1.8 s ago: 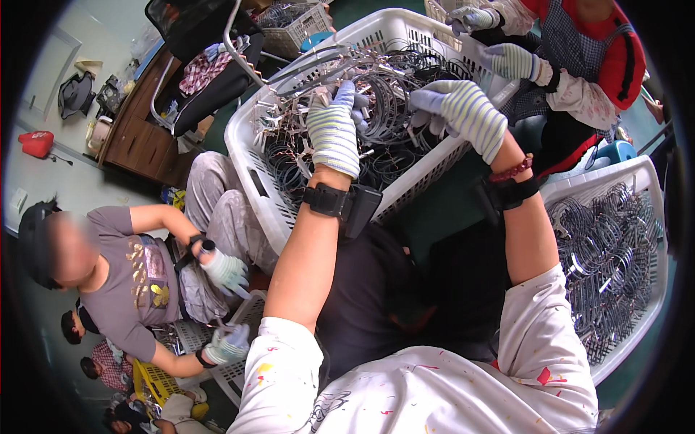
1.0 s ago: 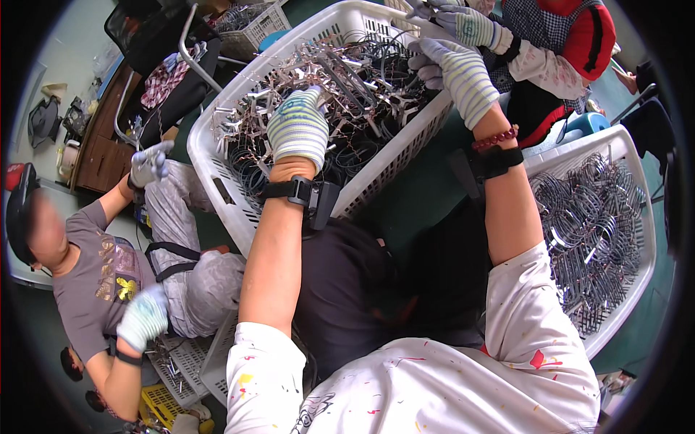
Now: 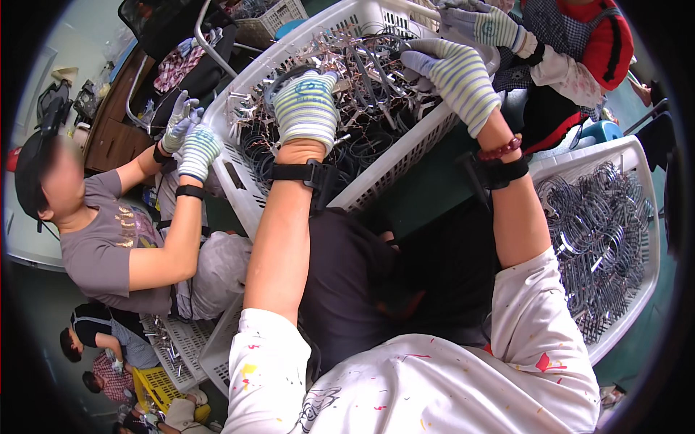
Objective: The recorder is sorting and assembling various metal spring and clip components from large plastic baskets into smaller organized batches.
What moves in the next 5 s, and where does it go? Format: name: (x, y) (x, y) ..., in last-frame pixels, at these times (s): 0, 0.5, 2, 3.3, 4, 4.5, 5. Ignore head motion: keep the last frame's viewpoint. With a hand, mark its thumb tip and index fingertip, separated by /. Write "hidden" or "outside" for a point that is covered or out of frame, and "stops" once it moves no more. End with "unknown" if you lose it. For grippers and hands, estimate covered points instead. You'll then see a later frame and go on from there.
cylindrical metal ring cage assembly: (367, 78) (358, 74) (353, 58) (292, 61) (367, 70) (370, 78) (370, 78)
bunch of dark metal rings: (293, 80) hidden (386, 150) (355, 103) hidden hidden hidden
left hand: (321, 95)/(328, 78) (324, 97)/(325, 84) (368, 99)/(393, 99) (332, 74)/(340, 72) (348, 96)/(338, 87) (338, 107)/(336, 94) (334, 103)/(331, 91)
right hand: (405, 59)/(404, 54) (394, 65)/(378, 44) (410, 47)/(399, 18) (389, 69)/(385, 80) (449, 31)/(433, 40) (413, 45)/(403, 62) (400, 63)/(396, 54)

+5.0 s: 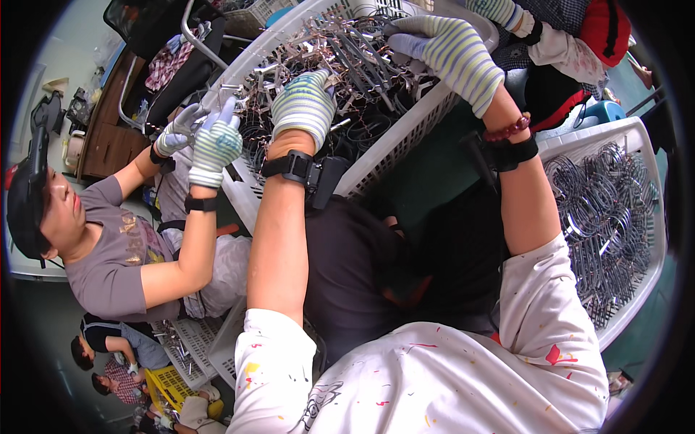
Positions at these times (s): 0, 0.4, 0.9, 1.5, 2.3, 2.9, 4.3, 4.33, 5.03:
cylindrical metal ring cage assembly: (362, 59) (353, 62) (342, 46) (340, 40) (263, 44) (283, 40) (262, 51) (264, 52) (271, 47)
bunch of dark metal rings: hidden hidden (355, 121) (362, 130) (345, 82) (358, 79) (353, 79) stops
left hand: (326, 88)/(322, 76) (318, 91)/(314, 80) (341, 83)/(346, 86) (350, 80)/(368, 81) (304, 59)/(315, 49) (323, 58)/(330, 64) (313, 57)/(318, 48) (316, 56)/(321, 48) (319, 58)/(319, 45)
right hand: (393, 41)/(388, 32) (390, 41)/(373, 33) (420, 12)/outside (390, 33)/(379, 19) (370, 80)/(382, 75) (393, 54)/(394, 55) (387, 47)/(394, 70) (388, 50)/(399, 71) (376, 77)/(392, 94)

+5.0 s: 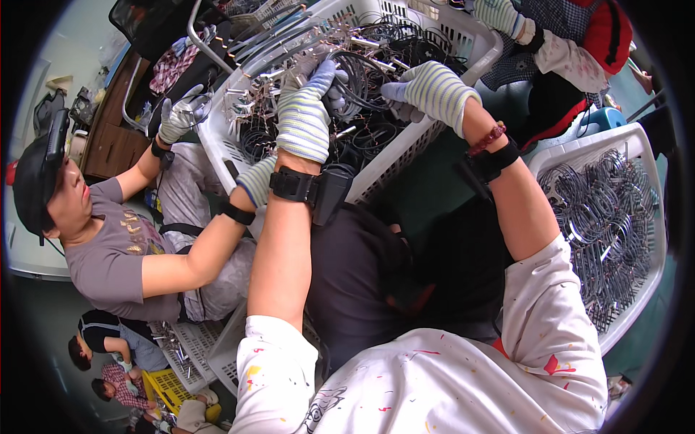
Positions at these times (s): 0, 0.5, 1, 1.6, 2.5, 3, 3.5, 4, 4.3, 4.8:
cylindrical metal ring cage assembly: (278, 52) (320, 38) (342, 50) (380, 71) (363, 69) (333, 54) (309, 43) (340, 28) outside hidden
bunch of dark metal rings: (358, 82) (360, 97) (340, 86) (318, 74) (295, 88) (351, 119) (355, 115) (352, 106) (351, 102) (349, 96)
left hand: (326, 64)/(326, 52) (350, 72)/(351, 75) (338, 81)/(342, 86) (332, 98)/(339, 81) (324, 97)/(319, 82) (343, 94)/(345, 91) (353, 77)/(363, 68) (376, 68)/(385, 64) (370, 76)/(368, 67) (352, 78)/(359, 69)
right hand: (381, 84)/(397, 101) (407, 51)/(405, 60) (457, 7)/(446, 8) (424, 27)/(418, 29) (402, 42)/(395, 46) (421, 33)/(418, 42) (349, 122)/(352, 117) (363, 100)/(370, 106) (404, 56)/(408, 60) (653, 190)/(644, 192)

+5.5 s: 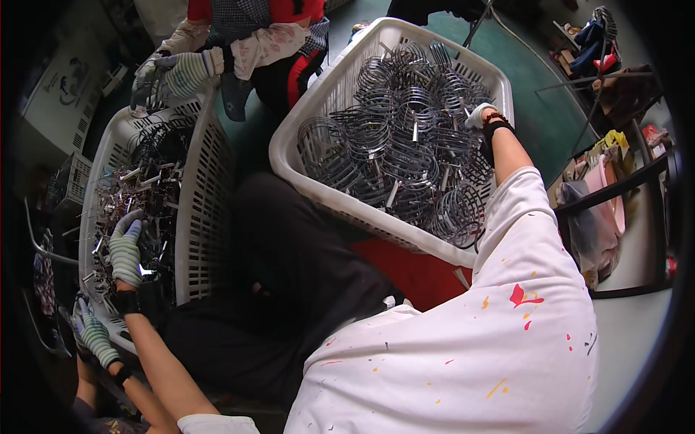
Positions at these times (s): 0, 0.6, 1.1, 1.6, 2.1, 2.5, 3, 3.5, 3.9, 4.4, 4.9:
bunch of dark metal rings: (147, 237) (150, 205) (150, 262) (173, 174) (170, 178) (161, 167) (159, 157) (159, 163) (162, 149) (166, 156) (183, 177)
three-pronged metal bracket: hidden hidden hidden hidden hidden (127, 211) (118, 200) (119, 215) (141, 191) (156, 183) (170, 187)
left hand: (133, 226)/(134, 216) (136, 199)/(136, 187) (126, 259)/(132, 237) (148, 216)/(148, 214) (168, 228)/(166, 224) (132, 223)/(129, 212) (122, 220)/(113, 206) (123, 215)/(119, 197) (149, 208)/(144, 202) (150, 202)/(140, 198) (170, 188)/(172, 177)
right hand: (457, 125)/(466, 120) outside/(388, 6) (147, 254)/(134, 237) (163, 166)/(172, 157) (164, 164)/(174, 154) (162, 155)/(171, 147) (159, 151)/(166, 145) (157, 177)/(170, 179) (166, 136)/(166, 136) (175, 161)/(181, 164) (183, 177)/(188, 178)

